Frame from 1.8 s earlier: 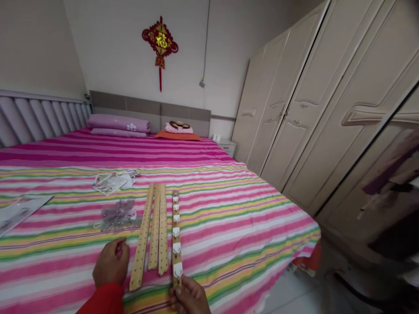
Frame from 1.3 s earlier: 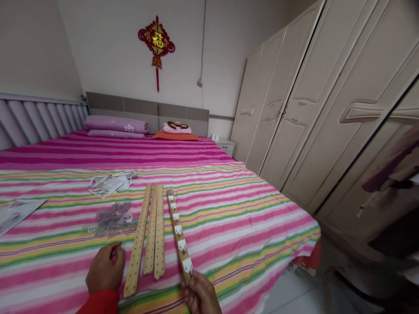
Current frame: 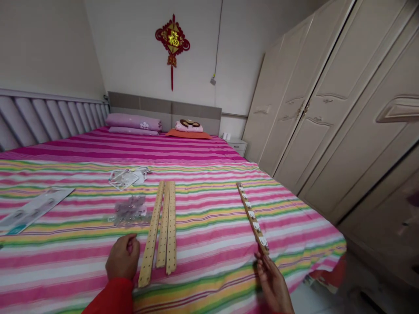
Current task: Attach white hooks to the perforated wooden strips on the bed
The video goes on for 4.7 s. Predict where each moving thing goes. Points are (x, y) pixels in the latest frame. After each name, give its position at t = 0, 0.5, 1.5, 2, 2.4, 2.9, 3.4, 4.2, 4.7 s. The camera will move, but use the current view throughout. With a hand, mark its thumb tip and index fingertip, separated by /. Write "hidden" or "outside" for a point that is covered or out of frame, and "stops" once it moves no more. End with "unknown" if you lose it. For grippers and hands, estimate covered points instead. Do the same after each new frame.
left hand: (134, 239)/(135, 235) (134, 239)/(136, 236) (134, 240)/(136, 236) (134, 239)/(136, 235) (136, 239)/(136, 235) (136, 238)/(137, 239) (136, 240)/(137, 239) (145, 221)/(144, 225) (134, 233)/(133, 233)
right hand: (262, 255)/(261, 252) (182, 265)/(179, 275) (173, 257)/(173, 271) (173, 257)/(173, 270) (173, 257)/(172, 270) (172, 259)/(172, 269) (180, 266)/(179, 278) (196, 271)/(187, 282) (194, 267)/(192, 278)

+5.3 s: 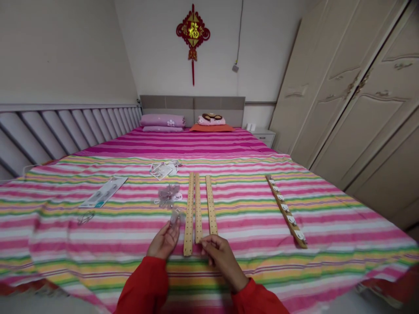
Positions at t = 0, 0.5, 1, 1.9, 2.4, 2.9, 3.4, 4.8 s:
clear adhesive hook: (175, 217) (175, 218) (171, 217) (165, 219) (179, 217) (209, 240) (214, 240) (216, 239)
left hand: (171, 224)/(173, 218) (170, 224)/(173, 219) (168, 224)/(169, 220) (161, 224)/(164, 215) (176, 226)/(170, 222) (205, 251)/(202, 245) (207, 240)/(205, 230) (218, 236)/(217, 247)
right hand: (201, 239)/(201, 245) (184, 222)/(178, 217) (179, 216)/(173, 217) (181, 211)/(177, 213) (191, 213)/(189, 220) (215, 233)/(216, 241) (222, 239)/(223, 243) (217, 229)/(216, 230)

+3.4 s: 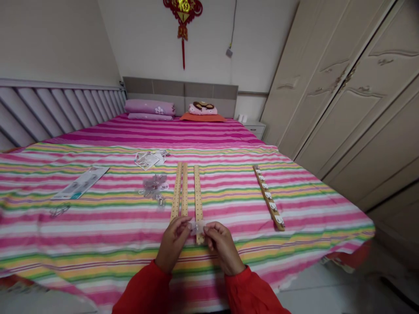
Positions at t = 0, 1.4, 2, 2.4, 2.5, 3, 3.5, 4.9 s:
left hand: (191, 228)/(188, 219) (202, 224)/(202, 234) (202, 225)/(202, 235) (205, 227)/(203, 237) (205, 225)/(204, 235) (208, 212)/(207, 227) (197, 214)/(208, 227) (166, 207)/(159, 207)
right hand: (205, 226)/(206, 230) (202, 217)/(201, 218) (205, 218)/(206, 223) (205, 224)/(208, 235) (206, 225)/(208, 235) (206, 226)/(205, 232) (206, 227)/(204, 232) (171, 211)/(168, 211)

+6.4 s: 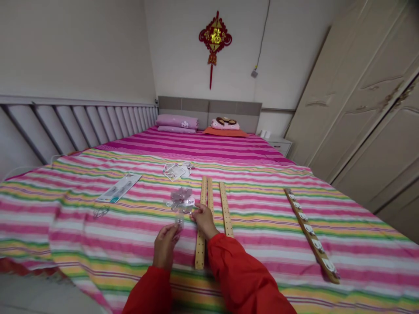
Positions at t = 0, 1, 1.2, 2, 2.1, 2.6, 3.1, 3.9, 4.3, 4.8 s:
clear adhesive hook: (179, 225) (230, 245) (236, 240) (233, 232) (232, 231) (231, 233) stops
clear adhesive hook: (188, 209) (187, 220) (187, 220) (187, 220) (187, 220) (187, 220) (187, 220) (187, 220) (187, 220) (188, 224)
left hand: (178, 224)/(175, 225) (220, 244)/(226, 241) (223, 232)/(226, 241) (229, 227)/(226, 225) (228, 227)/(226, 226) (225, 228)/(226, 227) (223, 229)/(225, 228) (227, 234)/(228, 228) (223, 230)/(226, 227) (185, 220)/(189, 213)
right hand: (193, 213)/(193, 204) (237, 239)/(232, 235) (243, 238)/(240, 237) (237, 234)/(238, 237) (237, 234)/(238, 237) (235, 234)/(237, 238) (235, 235)/(237, 239) (234, 235)/(227, 224) (234, 234)/(229, 223) (238, 233)/(234, 224)

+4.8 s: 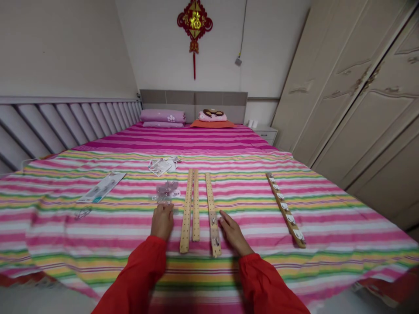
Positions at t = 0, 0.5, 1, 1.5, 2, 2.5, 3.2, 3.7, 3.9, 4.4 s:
clear adhesive hook: (172, 214) (172, 218) (199, 223) (209, 245) (212, 247) (214, 252) (213, 203) stops
left hand: (170, 211)/(174, 205) (169, 219)/(173, 217) (190, 226)/(194, 225) (202, 240)/(206, 245) (209, 249)/(208, 251) (213, 250)/(215, 243) (214, 201)/(211, 202) (210, 203)/(208, 203) (209, 204)/(208, 204) (207, 205)/(208, 205)

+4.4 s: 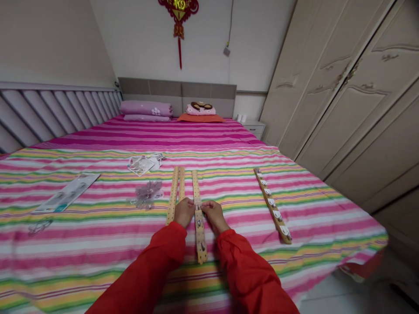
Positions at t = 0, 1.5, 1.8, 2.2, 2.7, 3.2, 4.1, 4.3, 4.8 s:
clear adhesive hook: hidden hidden hidden (147, 205) (147, 210) (158, 214) (198, 211) (202, 201) (199, 199)
left hand: (194, 206)/(194, 205) (195, 210)/(201, 208) (192, 212)/(194, 205) (155, 205)/(149, 205) (150, 211)/(148, 213) (159, 215)/(158, 216) (195, 210)/(197, 208) (195, 201)/(194, 196) (197, 199)/(196, 196)
right hand: (201, 206)/(202, 206) (200, 208)/(197, 213) (204, 209)/(200, 214) (204, 208)/(201, 212) (204, 208)/(202, 212) (206, 208)/(203, 209) (201, 212)/(203, 214) (208, 202)/(209, 204) (203, 198)/(205, 199)

